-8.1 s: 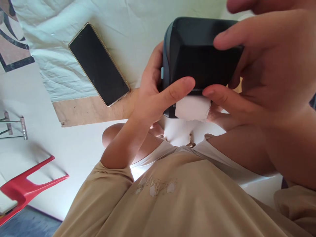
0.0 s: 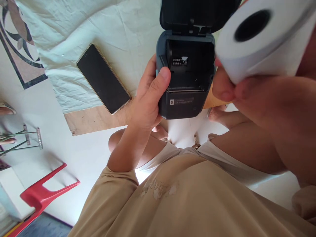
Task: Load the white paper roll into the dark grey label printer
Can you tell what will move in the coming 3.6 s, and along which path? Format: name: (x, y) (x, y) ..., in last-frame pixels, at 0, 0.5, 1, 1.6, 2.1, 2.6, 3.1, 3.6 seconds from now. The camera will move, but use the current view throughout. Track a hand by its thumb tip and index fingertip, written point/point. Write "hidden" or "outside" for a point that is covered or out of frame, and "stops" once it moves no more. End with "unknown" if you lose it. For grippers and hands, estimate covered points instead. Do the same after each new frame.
dark grey label printer: (186, 74) (183, 79) (184, 85) (182, 59) (187, 72) (187, 71) (188, 73) (186, 74)
white paper roll: hidden hidden (192, 74) (185, 85) (187, 86) (188, 102) (187, 109) (187, 107)
left hand: (166, 59)/(180, 57) (167, 61)/(177, 40) (167, 59)/(179, 48) (173, 67)/(178, 64) (183, 89)/(167, 39) (168, 101)/(163, 48) (174, 90)/(168, 50) (169, 88)/(164, 48)

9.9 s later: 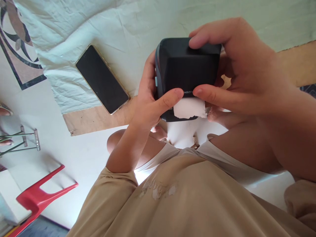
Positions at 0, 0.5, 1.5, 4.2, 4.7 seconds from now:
dark grey label printer: (188, 76) (187, 76) (186, 77) (185, 68) (187, 81)
white paper roll: (190, 108) (189, 107) (188, 105) (197, 83) hidden
left hand: (180, 87)/(172, 57) (173, 93)/(167, 50) (177, 83)/(171, 53) (171, 75)/(181, 56) (163, 68)/(174, 56)
right hand: (195, 90)/(188, 43) (246, 89)/(205, 50) (194, 91)/(190, 45) (201, 92)/(199, 57) unknown

